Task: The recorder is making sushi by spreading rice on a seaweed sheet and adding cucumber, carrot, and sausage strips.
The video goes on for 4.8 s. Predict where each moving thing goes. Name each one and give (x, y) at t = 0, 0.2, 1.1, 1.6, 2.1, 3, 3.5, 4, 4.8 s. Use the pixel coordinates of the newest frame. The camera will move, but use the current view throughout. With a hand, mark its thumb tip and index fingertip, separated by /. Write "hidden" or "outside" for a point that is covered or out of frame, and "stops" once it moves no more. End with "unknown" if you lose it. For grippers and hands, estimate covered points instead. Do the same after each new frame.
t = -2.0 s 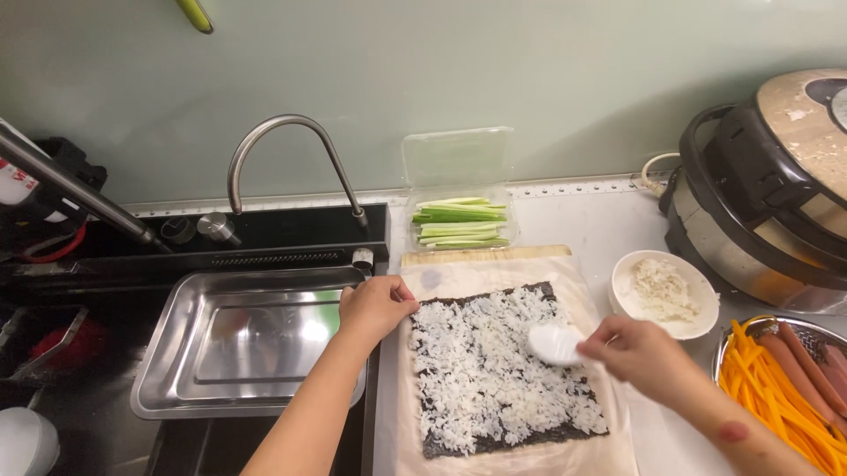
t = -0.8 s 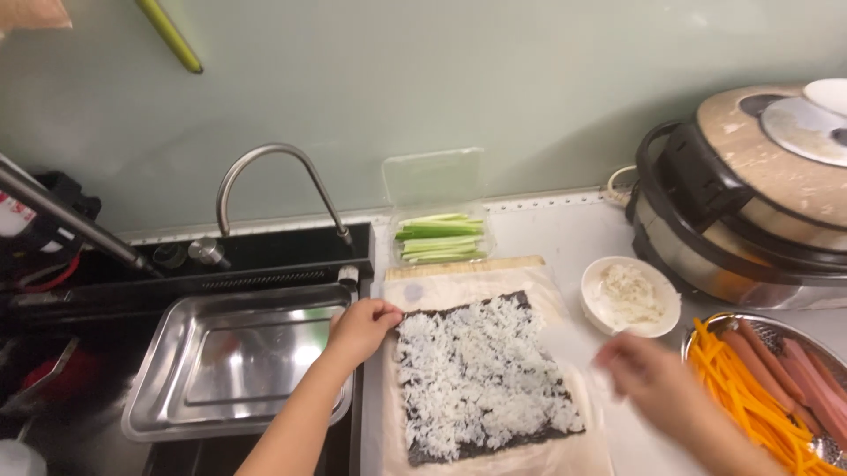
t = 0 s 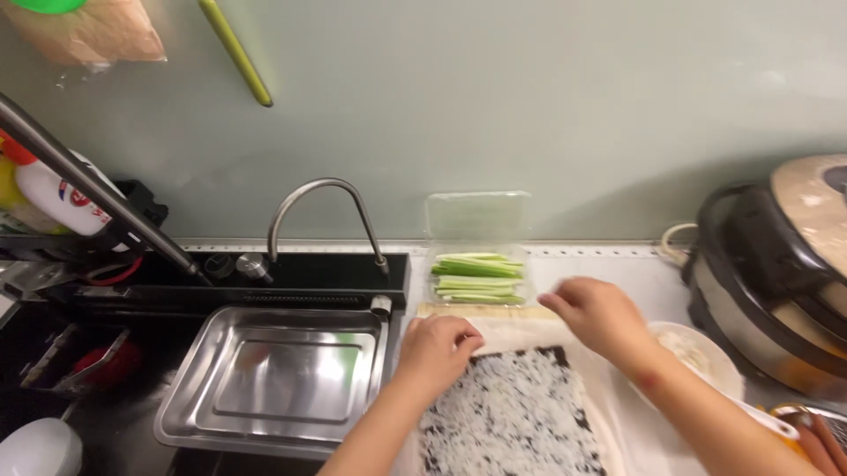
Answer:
pale cucumber strip: hidden hidden (492, 245) (471, 378) (462, 454) (492, 452) stops
green-edged cucumber strip: hidden hidden hidden (492, 285) (492, 285) (521, 411) (554, 457) stops
left hand: (477, 346)/(470, 341) (470, 332)/(467, 330) (463, 287)/(450, 264) (453, 378)/(455, 369) (447, 461)/(438, 452) (477, 400)/(482, 377) (519, 472)/(518, 458) (524, 472)/(519, 463) (485, 401)/(483, 392)
right hand: (546, 302)/(559, 305) (508, 277)/(506, 263) (500, 258)/(501, 257) (489, 390)/(481, 365) (486, 465)/(477, 441) (551, 418)/(538, 397) (572, 470)/(565, 439) (578, 469)/(576, 455) (498, 274)/(495, 261)

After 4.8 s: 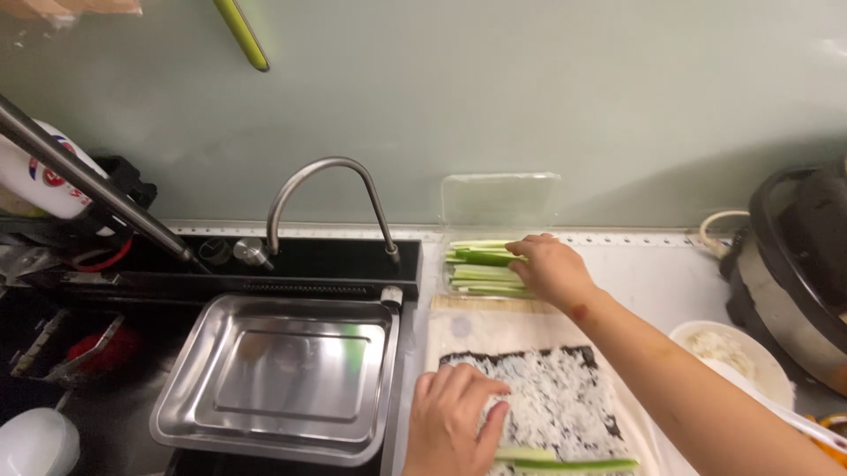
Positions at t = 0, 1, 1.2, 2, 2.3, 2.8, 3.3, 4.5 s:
dark green cucumber strip: hidden (493, 254) (494, 253) (546, 347) (579, 403) (557, 430) (573, 442) (597, 464)
left hand: (504, 410)/(501, 399) (477, 266)/(474, 239) (472, 259)/(467, 240) (538, 353)/(536, 348) (569, 411)/(571, 404) (531, 443)/(537, 426) (556, 458)/(561, 447) outside/(576, 458)
right hand: (514, 264)/(511, 250) (513, 258)/(516, 255) (514, 255)/(515, 252) (553, 355)/(548, 356) (584, 403)/(565, 411) (568, 432)/(557, 445) (593, 444)/(583, 446) (628, 460)/(618, 441)

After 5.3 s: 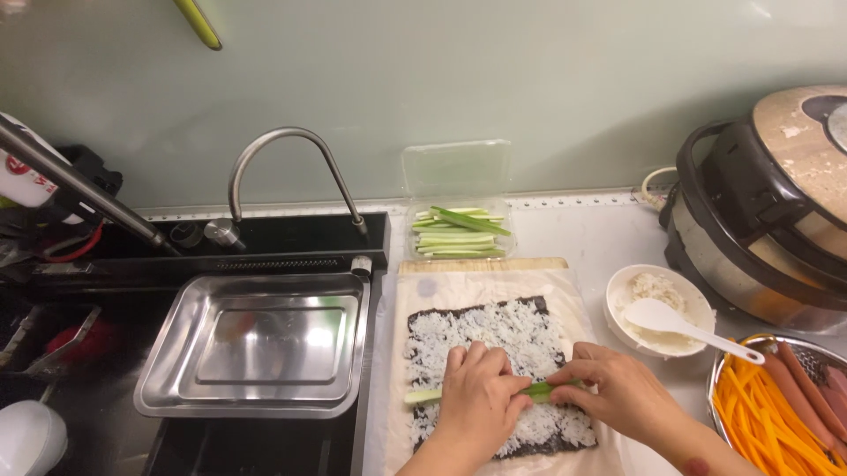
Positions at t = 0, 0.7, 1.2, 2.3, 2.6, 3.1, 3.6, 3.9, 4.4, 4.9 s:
pale cucumber strip: hidden hidden hidden (456, 240) (464, 268) (464, 393) (472, 378) (451, 390) stops
left hand: (530, 402)/(528, 387) (424, 250)/(426, 243) (424, 243)/(426, 246) (430, 226)/(433, 229) (434, 260)/(431, 255) (426, 404)/(428, 390) (431, 405)/(431, 393) (419, 408)/(419, 403) (423, 414)/(420, 399) (427, 413)/(424, 395)
right hand: (550, 398)/(550, 378) (509, 221)/(503, 222) (474, 245)/(476, 229) (472, 246)/(472, 242) (475, 270)/(481, 268) (479, 408)/(480, 395) (493, 387)/(482, 387) (549, 314)/(535, 324) (479, 399)/(481, 383) (468, 377)/(467, 362)

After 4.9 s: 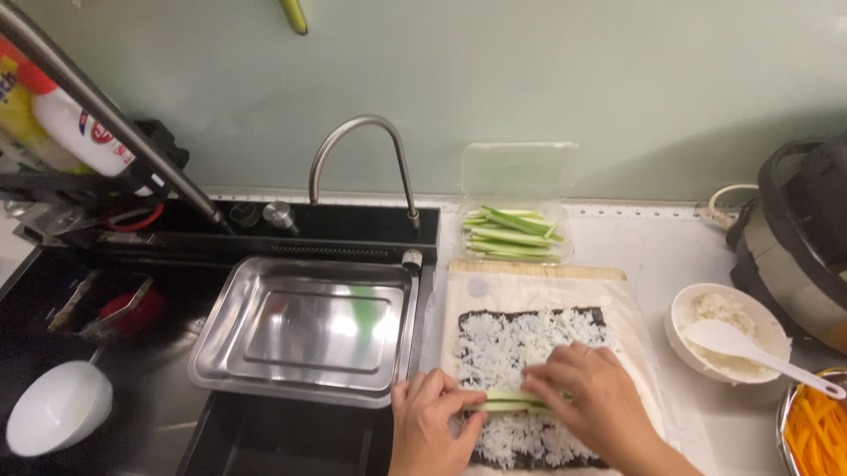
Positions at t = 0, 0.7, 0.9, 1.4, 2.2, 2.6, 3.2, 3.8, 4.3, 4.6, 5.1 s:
pale cucumber strip: (504, 395) (477, 402) stops
left hand: (482, 418)/(480, 399) (591, 419)/(600, 406) outside/(786, 450) outside outside outside outside outside outside outside outside
right hand: (529, 387)/(528, 371) (706, 343)/(704, 329) outside outside outside outside outside outside outside outside outside

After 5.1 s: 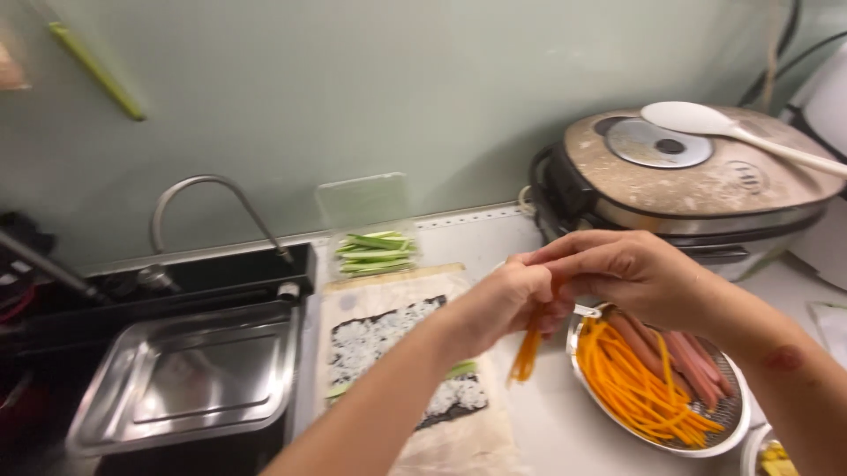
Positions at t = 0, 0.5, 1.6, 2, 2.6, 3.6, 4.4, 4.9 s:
bunch of carrot strips: (533, 337) (412, 341) (401, 371) stops
bunch of carrot strips: hidden hidden hidden (630, 370) (665, 345) (514, 328) (360, 366) (355, 373)
left hand: (548, 289)/(564, 283) (399, 362)/(410, 327) (487, 366)/(485, 365) (585, 394)/(583, 391) (659, 350)/(665, 345) (508, 315)/(504, 299) (327, 361)/(334, 350) (330, 384)/(332, 377)
right hand: (570, 291)/(541, 278) (450, 334)/(440, 323) (581, 330)/(587, 322) (627, 382)/(644, 375) (667, 355)/(658, 356) (518, 338)/(519, 332) (399, 357)/(397, 351) (392, 367)/(393, 358)

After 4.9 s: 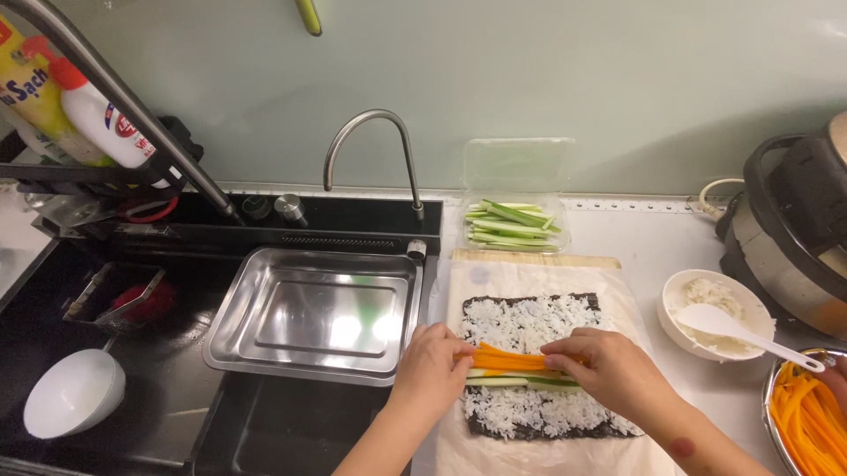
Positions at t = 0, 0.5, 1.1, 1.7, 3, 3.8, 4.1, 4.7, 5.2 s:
bunch of carrot strips: (510, 358) (499, 356) (477, 357) (535, 364) stops
thin carrot strip: hidden hidden hidden outside (552, 354) (536, 354) (579, 356) stops
few thin carrot strips: hidden hidden hidden hidden hidden hidden hidden (846, 471) outside
left hand: (468, 359)/(469, 353) (446, 353)/(453, 348) (461, 356)/(463, 350) (650, 366)/(698, 361) (522, 349)/(523, 344) (498, 358)/(499, 347) (541, 365)/(536, 356) (768, 446)/(768, 435) outside
right hand: (546, 360)/(542, 350) (521, 356)/(516, 342) (489, 356)/(481, 346) outside (569, 359)/(559, 344) (577, 368)/(562, 348) (681, 348)/(673, 331) outside/(836, 463) outside

